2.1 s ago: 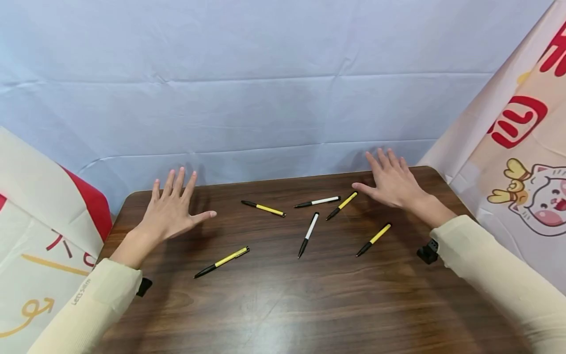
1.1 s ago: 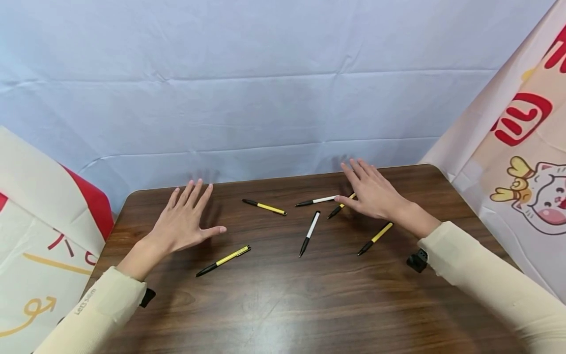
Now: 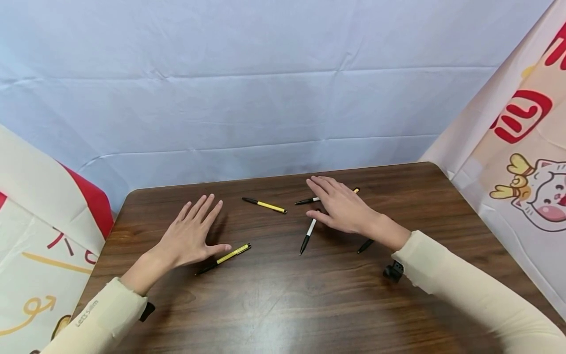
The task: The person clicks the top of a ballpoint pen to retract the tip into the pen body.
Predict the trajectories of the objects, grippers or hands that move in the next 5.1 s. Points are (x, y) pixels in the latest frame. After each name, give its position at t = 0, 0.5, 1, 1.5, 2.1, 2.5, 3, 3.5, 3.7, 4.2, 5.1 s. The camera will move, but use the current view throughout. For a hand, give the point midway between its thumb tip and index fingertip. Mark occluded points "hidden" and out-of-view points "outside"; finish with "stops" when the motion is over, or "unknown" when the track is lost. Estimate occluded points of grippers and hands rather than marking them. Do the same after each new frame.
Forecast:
yellow ballpoint pen: (224, 259) (224, 259) (224, 259) (224, 259) (224, 259) (224, 259) (224, 259) (225, 258) (225, 258) (226, 257) (234, 251)
right hand: (313, 198) (300, 206) (292, 211) (280, 218) (269, 226) (264, 232) (258, 239) (257, 241) (255, 241) (254, 241) (251, 228)

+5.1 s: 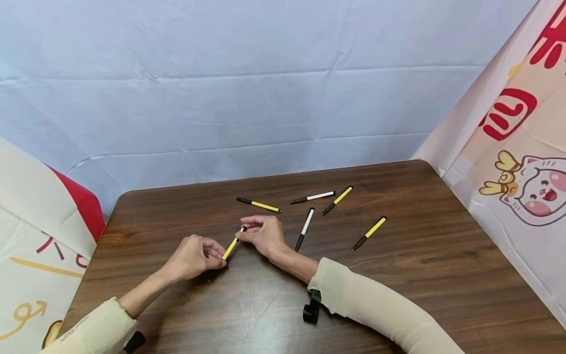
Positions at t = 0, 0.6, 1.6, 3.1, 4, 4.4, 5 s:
right hand: (245, 228) (243, 222) (232, 220) (227, 227) (227, 230) (227, 233) (227, 235)

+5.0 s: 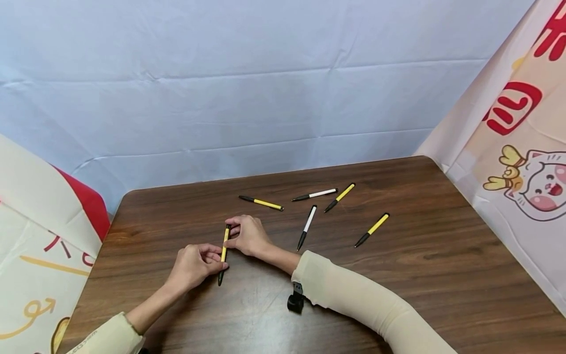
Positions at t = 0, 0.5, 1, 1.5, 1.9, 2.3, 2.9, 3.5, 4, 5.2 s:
left hand: (232, 260) (231, 259) (229, 253) (234, 236) (239, 222) (240, 210) (252, 200) (260, 196) stops
right hand: (231, 233) (230, 233) (234, 232) (250, 221) (268, 212) (279, 206) (284, 202) (284, 202) (284, 200) (288, 188)

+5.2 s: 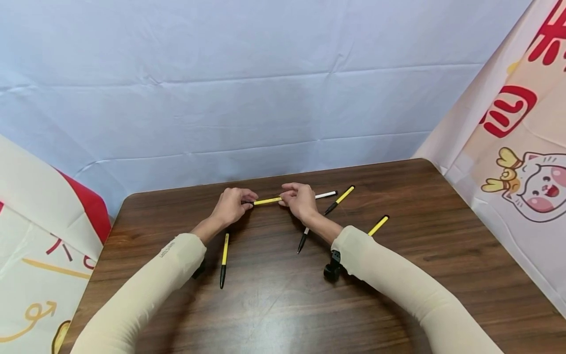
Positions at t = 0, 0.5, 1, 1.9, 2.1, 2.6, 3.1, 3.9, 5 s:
yellow ballpoint pen: (260, 203) (267, 207) (272, 209) (267, 216) (267, 218) (268, 220) (267, 220) (262, 223) (250, 239)
left hand: (261, 202) (271, 212) (278, 213) (277, 220) (277, 221) (278, 222) (277, 223) (272, 230) (260, 246)
right hand: (288, 191) (289, 185) (285, 183) (270, 193) (269, 193) (269, 195) (269, 194) (265, 199) (253, 214)

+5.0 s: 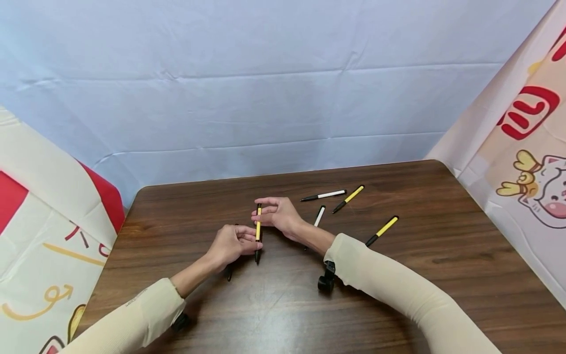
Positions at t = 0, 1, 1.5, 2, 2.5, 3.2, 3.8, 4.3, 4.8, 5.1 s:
yellow ballpoint pen: (258, 233) (255, 245) (254, 248) (254, 251) (254, 251) (254, 240) stops
left hand: (267, 241) (264, 255) (263, 255) (263, 256) (262, 255) (264, 246) (273, 235) (286, 230) (294, 229) (301, 228)
right hand: (262, 209) (258, 224) (258, 226) (258, 228) (260, 228) (273, 222) (289, 219) (304, 219) (316, 217) (324, 214)

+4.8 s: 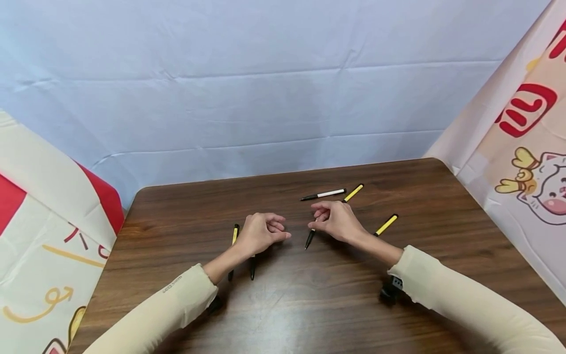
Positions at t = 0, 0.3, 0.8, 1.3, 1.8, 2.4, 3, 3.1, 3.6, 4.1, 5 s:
white ballpoint pen: (311, 234) (311, 234) (311, 234) (311, 234) (316, 225) (315, 224) (314, 222) stops
left hand: (294, 228) (301, 228) (310, 232) (318, 234) (319, 236) (319, 237) (318, 237) (318, 238) (317, 237) (316, 233) (322, 231)
right hand: (316, 216) (324, 213) (328, 208) (326, 208) (325, 209) (323, 209) (320, 205) (320, 205) (317, 204) (316, 199) (311, 199)

